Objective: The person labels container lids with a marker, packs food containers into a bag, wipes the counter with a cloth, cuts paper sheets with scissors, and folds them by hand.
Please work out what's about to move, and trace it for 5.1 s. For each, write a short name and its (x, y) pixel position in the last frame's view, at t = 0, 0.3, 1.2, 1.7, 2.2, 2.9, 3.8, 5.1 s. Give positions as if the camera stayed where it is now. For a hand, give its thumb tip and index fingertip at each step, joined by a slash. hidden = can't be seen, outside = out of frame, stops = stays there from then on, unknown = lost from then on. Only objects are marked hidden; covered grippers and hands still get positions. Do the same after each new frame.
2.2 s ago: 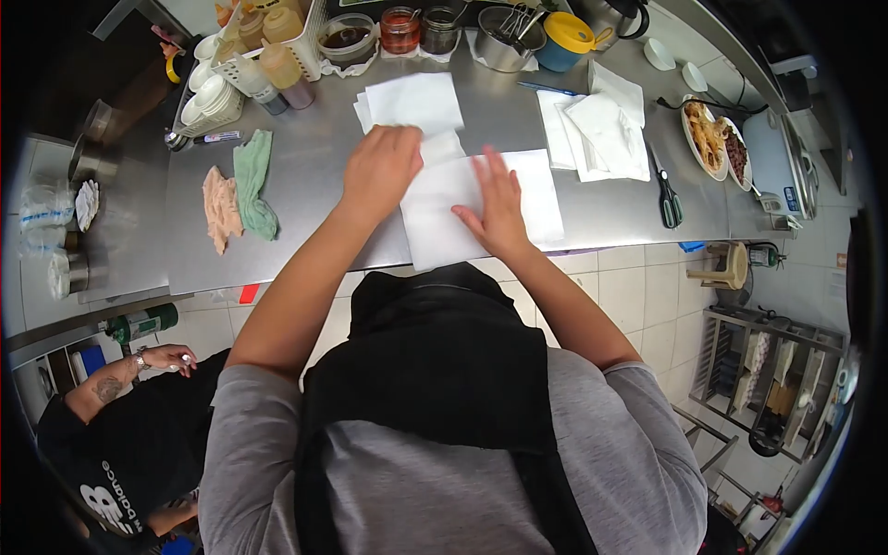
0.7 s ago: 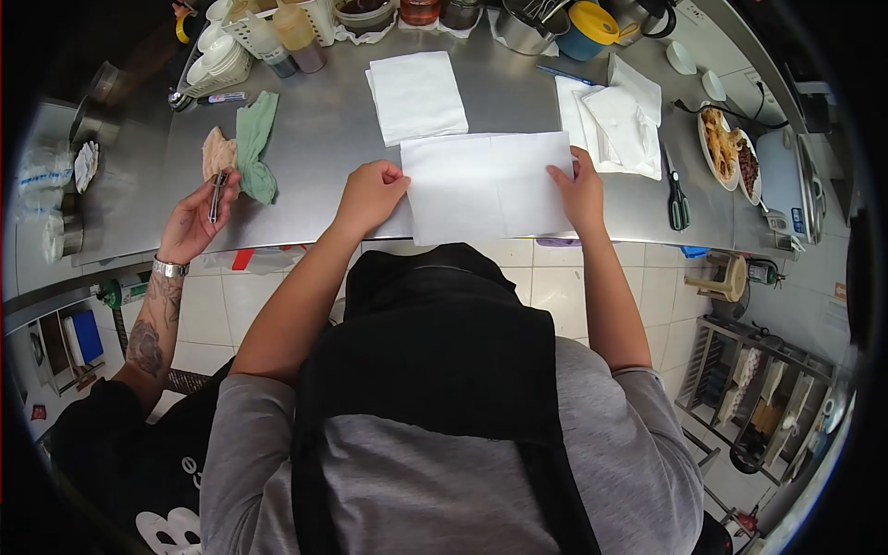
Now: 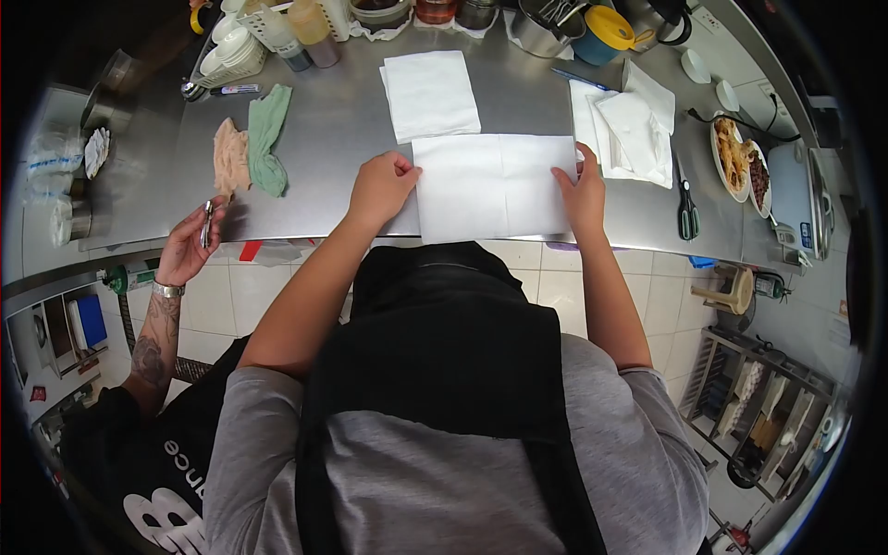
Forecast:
bunch of keys: (207, 225) (207, 225) (236, 193) (264, 171) (285, 165) hidden hidden hidden
left hand: (418, 171)/(407, 171) (303, 178)/(289, 167) (216, 165)/(239, 154) (247, 149)/(277, 128) (296, 172)/(297, 158) unknown
right hand: (556, 170)/(579, 145) (512, 177)/(525, 139) (480, 188)/(489, 153) (462, 204)/(475, 162) (444, 207)/(452, 169) (475, 230)/(487, 201) (518, 209)/(526, 185) (690, 213)/(698, 208)

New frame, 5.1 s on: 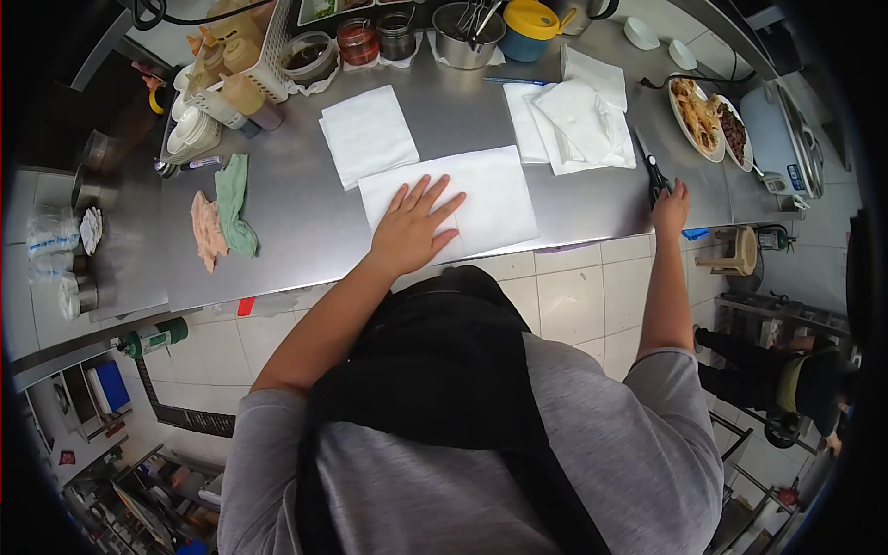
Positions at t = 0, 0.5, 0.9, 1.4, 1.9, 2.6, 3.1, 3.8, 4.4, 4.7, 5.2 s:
large white paper sheet: (451, 205) (451, 205) (451, 213) (462, 197) (464, 198) (462, 200) (461, 202) (457, 207) (451, 213) (441, 237) (440, 237)
black-handled scissors: (653, 175) (666, 188) (651, 254) (502, 321) (487, 294) (484, 281) (480, 279) (477, 267) (473, 260) (470, 283) (469, 283)
left hand: (450, 229)/(458, 195) (461, 265)/(472, 216) (444, 255)/(466, 228) (454, 246)/(465, 232) (455, 244)/(461, 238) (452, 246)/(460, 239) (449, 248)/(458, 242) (444, 255)/(453, 248) (442, 265)/(449, 257) (417, 209)/(417, 182) (429, 210)/(441, 195)
right hand: (663, 188)/(670, 180) (662, 208)/(673, 195) (653, 258)/(643, 252) (504, 348)/(487, 325) (486, 295)/(472, 299) (477, 283)/(469, 289) (469, 284)/(468, 291) (464, 270)/(464, 280) (457, 267)/(461, 274) (459, 298)/(459, 292) unknown

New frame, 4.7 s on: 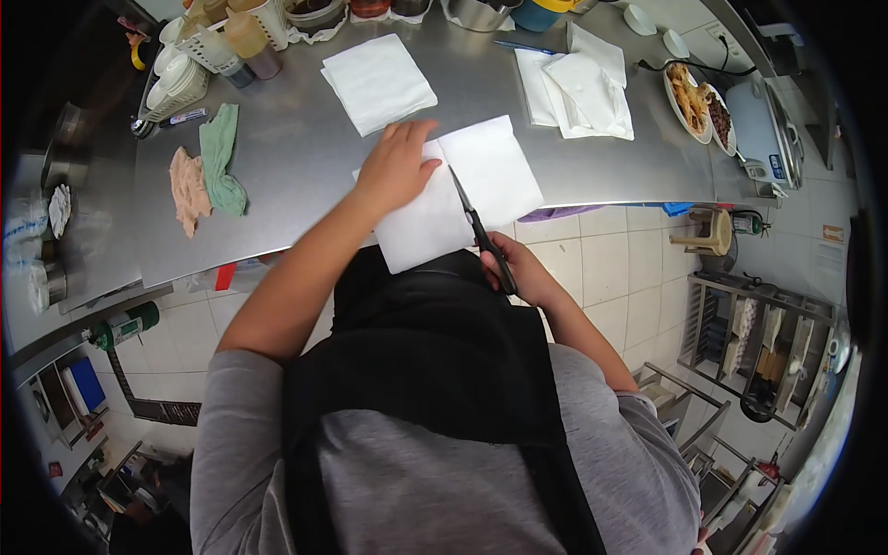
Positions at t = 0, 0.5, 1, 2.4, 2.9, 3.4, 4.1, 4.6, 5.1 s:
large white paper sheet: (451, 193) (453, 192) (446, 186) (463, 211) (419, 216) (360, 209) (364, 190) (355, 202) (355, 196)
white paper half sheet: hidden hidden hidden hidden (508, 164) (466, 157) (512, 138) hidden hidden
black-handled scissors: (483, 239) (487, 238) (492, 236) (502, 245) (519, 256) (541, 155) (505, 196) stops
left hand: (435, 158)/(437, 130) (451, 158)/(462, 145) (443, 172)/(469, 154) (460, 191)/(493, 167) (440, 182)/(475, 149) (398, 186)/(442, 151) (311, 189)/(309, 168) (304, 198)/(308, 174) (300, 195)/(308, 170)

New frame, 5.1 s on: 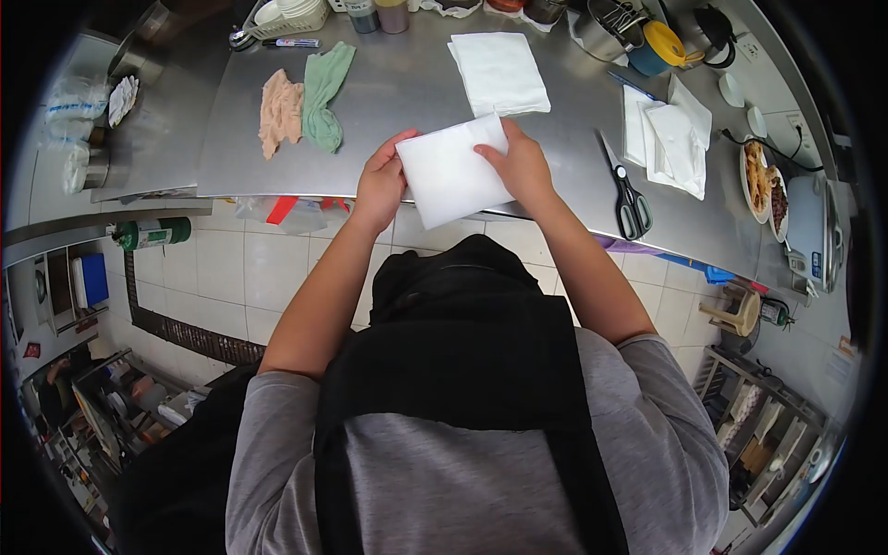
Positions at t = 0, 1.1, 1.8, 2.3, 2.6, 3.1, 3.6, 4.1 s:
large white paper sheet: (454, 171) (579, 182) (555, 69) stops
black-handled scissors: (626, 191) (626, 191) (626, 191) (624, 192) (627, 194) (646, 228) (662, 212) (669, 216)
folded white paper sheets: (499, 74) (502, 68) (417, 106) (414, 108) (416, 104) (428, 120) (423, 149) (426, 152)
left hand: (402, 152)/(415, 131) (517, 111)/(517, 92) (425, 151)/(420, 134) (429, 148)/(424, 139) (438, 146)/(430, 133) (476, 183)/(469, 142) (442, 192)/(436, 183) (440, 182)/(441, 182)
right hand: (477, 149)/(496, 124) (616, 181)/(611, 174) (613, 89)/(625, 82) (623, 226)/(632, 208) (630, 231)/(634, 212) (661, 258)/(663, 230) (678, 225)/(678, 206) (535, 193)/(537, 178)

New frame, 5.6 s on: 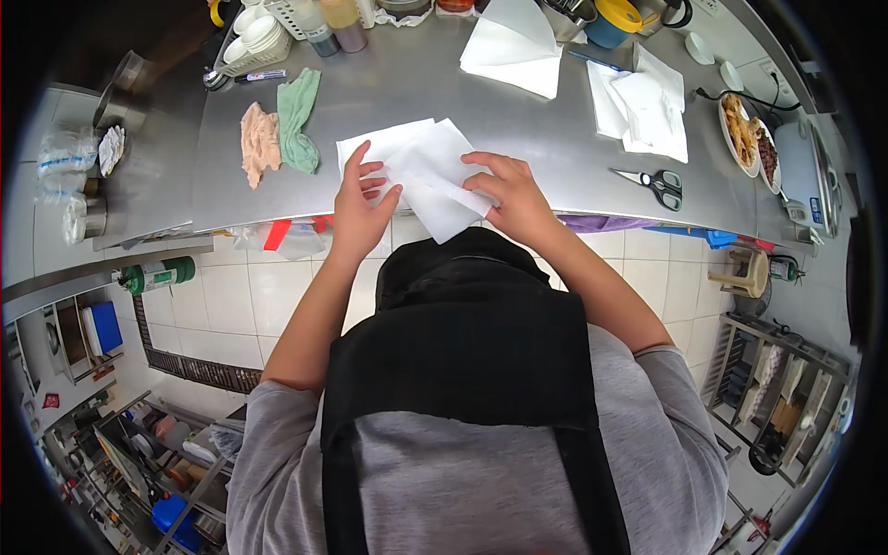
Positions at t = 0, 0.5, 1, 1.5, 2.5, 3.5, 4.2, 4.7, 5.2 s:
white paper sheet: (441, 180) (448, 183) (497, 178) (534, 170) (533, 151) (558, 128) (558, 128) (558, 128) hidden
white paper sheet: hidden hidden hidden hidden hidden (449, 143) (413, 154) (435, 151) (529, 154)
left hand: (399, 189)/(367, 145) (434, 165)/(428, 127) (465, 134)/(478, 111) (531, 164)/(525, 138) (408, 193)/(406, 180) (380, 154)/(398, 119) (332, 167)/(340, 147) (337, 161)/(348, 150) (471, 127)/(469, 117)
right hand: (488, 202)/(471, 190) (451, 205)/(470, 156) (549, 156)/(547, 144) (607, 133)/(580, 148) (498, 184)/(489, 151) (510, 155)/(509, 137) (470, 128)/(474, 106) (517, 148)/(506, 130) (593, 172)/(589, 154)

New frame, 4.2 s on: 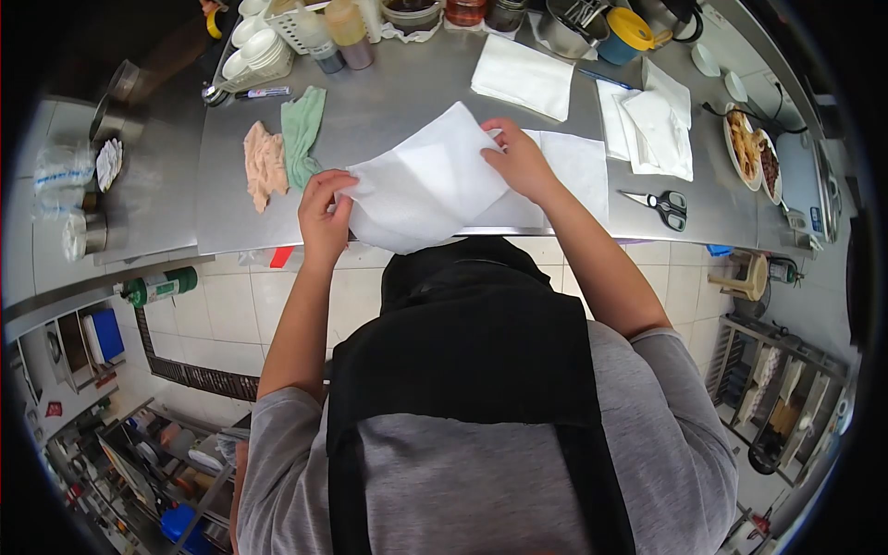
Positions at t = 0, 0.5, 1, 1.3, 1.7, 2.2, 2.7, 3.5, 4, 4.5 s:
folded white paper sheets: (393, 187) (393, 187) (393, 187) (393, 187) (393, 187) (393, 187) (393, 187) (395, 201) (386, 204) (385, 203)
white paper sheet: (426, 183) (450, 185) (541, 180) (538, 176) (538, 178) (539, 178) (540, 179) (545, 182) (523, 176) hidden
left hand: (343, 196)/(351, 176) (349, 191)/(360, 181) (483, 153)/(481, 143) (479, 154)/(480, 138) (480, 156)/(482, 142) (500, 203)/(532, 179) (496, 189)/(502, 165) (428, 247)/(432, 221) (415, 247)/(415, 228) (417, 241)/(412, 229)
right hand: (482, 155)/(486, 131) (533, 182)/(523, 165) (603, 197)/(599, 180) (599, 196)/(596, 178) (595, 197)/(595, 176) (593, 195)/(594, 175) (594, 196)/(595, 175) (500, 207)/(497, 171) (474, 215)/(464, 174) unknown

